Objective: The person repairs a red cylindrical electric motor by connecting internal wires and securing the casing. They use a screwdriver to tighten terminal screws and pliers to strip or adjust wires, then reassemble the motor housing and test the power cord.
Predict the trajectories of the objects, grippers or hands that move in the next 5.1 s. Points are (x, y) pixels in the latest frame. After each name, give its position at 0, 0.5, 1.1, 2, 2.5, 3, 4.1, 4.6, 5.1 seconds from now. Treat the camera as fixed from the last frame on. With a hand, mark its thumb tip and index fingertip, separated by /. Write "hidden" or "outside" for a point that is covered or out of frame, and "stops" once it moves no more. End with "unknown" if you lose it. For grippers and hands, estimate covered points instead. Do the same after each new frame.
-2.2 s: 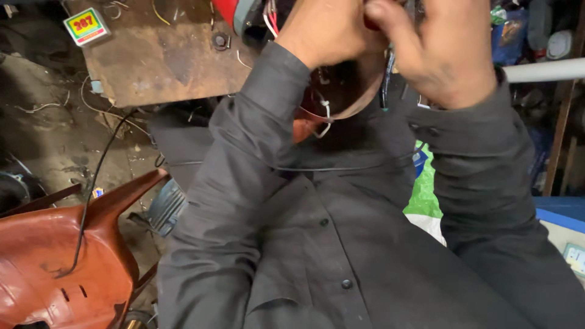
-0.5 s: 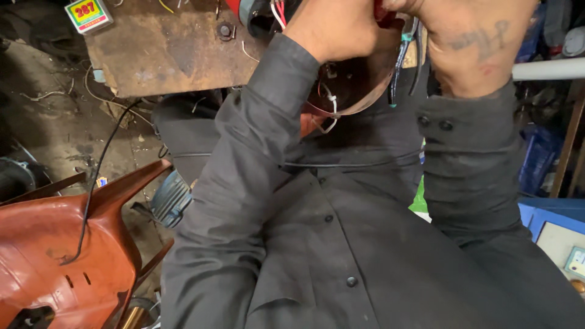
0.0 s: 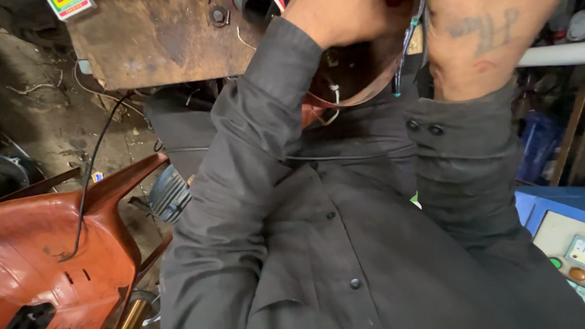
red motor cover with handle: (344, 59) (342, 60) (345, 54) (335, 37) (339, 38) (335, 52) outside outside outside
red motor body with grey rim: (258, 7) (258, 7) (258, 7) (258, 7) (258, 7) (258, 7) outside outside outside
red-handled screwdriver: outside outside (486, 35) outside stops

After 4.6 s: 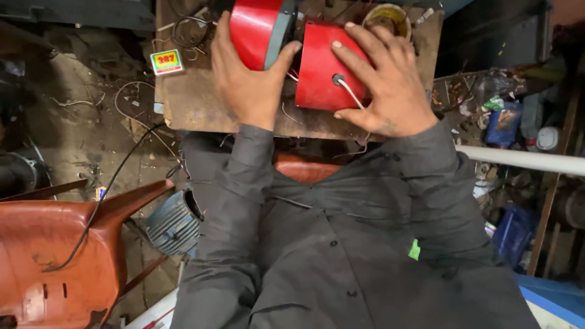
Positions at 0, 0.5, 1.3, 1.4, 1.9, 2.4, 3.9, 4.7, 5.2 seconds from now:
red motor cover with handle: (335, 67) (343, 58) stops
red motor body with grey rim: (262, 33) (262, 33) (262, 31) (258, 30) (252, 49) stops
white power cord with plug: (353, 96) (353, 96) (353, 96) (353, 96) (353, 96) (334, 116) (379, 279) (357, 236) (269, 234)
left hand: (295, 46)/(225, 16) (295, 61)/(218, 24) (285, 79)/(217, 41) (285, 78)/(220, 45) (280, 102)/(208, 78) (312, 166)/(298, 147) (254, 208)/(316, 186) (295, 246)/(298, 245) (52, 235)/(72, 229)
right hand: (337, 115)/(342, 44) (338, 112)/(368, 51) (344, 127)/(397, 88) (346, 144)/(392, 112) (350, 194)/(364, 174) (330, 156)/(340, 140) outside/(560, 321) (548, 187)/(527, 180) (556, 176)/(532, 180)

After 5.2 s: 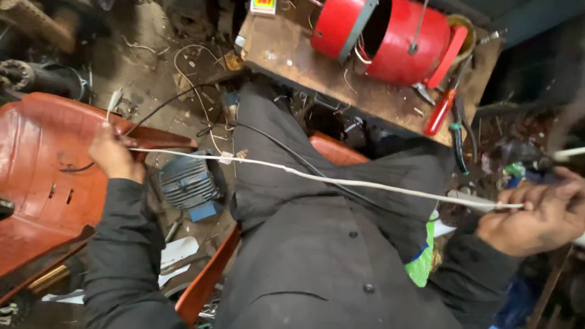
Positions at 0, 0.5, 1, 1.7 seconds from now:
red motor cover with handle: (409, 44) (409, 44) (411, 51) (429, 65)
white power cord with plug: (302, 174) (252, 123) (264, 133) (273, 120)
left hand: (103, 121)/(118, 125) (83, 87)/(102, 83) (98, 77)/(119, 73) (112, 71)/(132, 81)
right hand: (573, 193)/(551, 193) (374, 179)/(378, 155) (453, 86)/(460, 77) (464, 114)/(474, 107)

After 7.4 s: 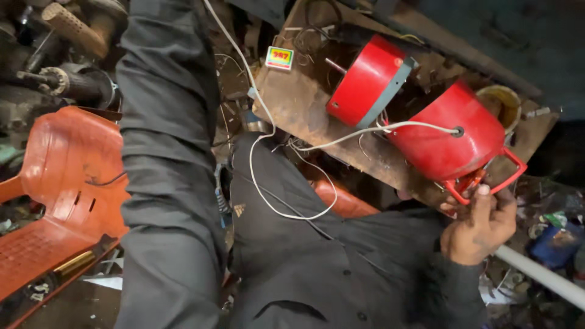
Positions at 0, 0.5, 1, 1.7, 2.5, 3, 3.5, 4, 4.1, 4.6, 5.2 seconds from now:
red motor cover with handle: (448, 133) (440, 130) (437, 123) (433, 121) (433, 122) (435, 123) (435, 123) (434, 125) (429, 122) (435, 121) (425, 115)
right hand: (484, 189)/(489, 179) (476, 183)/(480, 174) (473, 177)/(476, 170) (469, 172)/(473, 169) (467, 171)/(474, 166) (468, 172)/(473, 168) (469, 174)/(473, 170) (468, 174)/(473, 168) (468, 174)/(473, 169) (461, 166)/(464, 157) (454, 161)/(460, 142)

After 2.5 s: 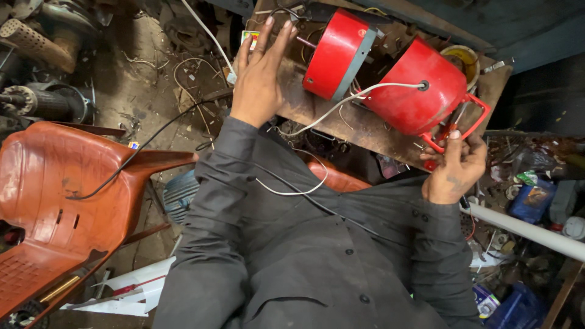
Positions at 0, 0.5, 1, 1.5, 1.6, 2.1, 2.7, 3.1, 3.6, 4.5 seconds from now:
red motor cover with handle: (419, 90) (420, 91) (420, 90) (420, 92) (416, 90) (420, 87) (410, 84) (413, 80) (414, 78) (417, 83)
left hand: (273, 70)/(288, 25) (279, 69)/(294, 26) (286, 66)/(301, 29) (286, 67)/(303, 34) (280, 68)/(297, 30) (426, 133)/(444, 95) (414, 123)/(437, 93) (418, 122)/(439, 89) (419, 120)/(441, 89) (276, 63)/(292, 27)
right hand: (457, 133)/(462, 128) (457, 134)/(462, 130) (458, 135)/(462, 131) (458, 135)/(462, 130) (457, 135)/(462, 130) (450, 129)/(452, 121) (443, 125)/(446, 106) (445, 123)/(446, 106) (446, 121)/(445, 105) (454, 118)/(452, 104)

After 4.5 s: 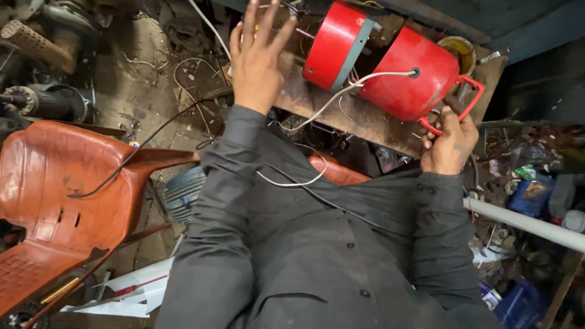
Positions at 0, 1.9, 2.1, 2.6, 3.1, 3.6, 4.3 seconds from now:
red motor cover with handle: (411, 75) (418, 81) (414, 79) (412, 71) (412, 71) (408, 77) (386, 61)
white power cord with plug: (288, 129) (270, 121) (257, 125) (237, 132) (299, 132) stops
left hand: (273, 56)/(289, 20) outside (145, 70)/(154, 84) (219, 155)/(220, 157) (218, 102)/(207, 89) (305, 28)/(304, 32) (315, 32)/(323, 18)
right hand: (448, 109)/(446, 96) (473, 110)/(457, 109) (467, 112)/(455, 115) (466, 140)/(543, 139) (444, 137)/(512, 122) (445, 112)/(499, 93) (376, 115)/(427, 49)

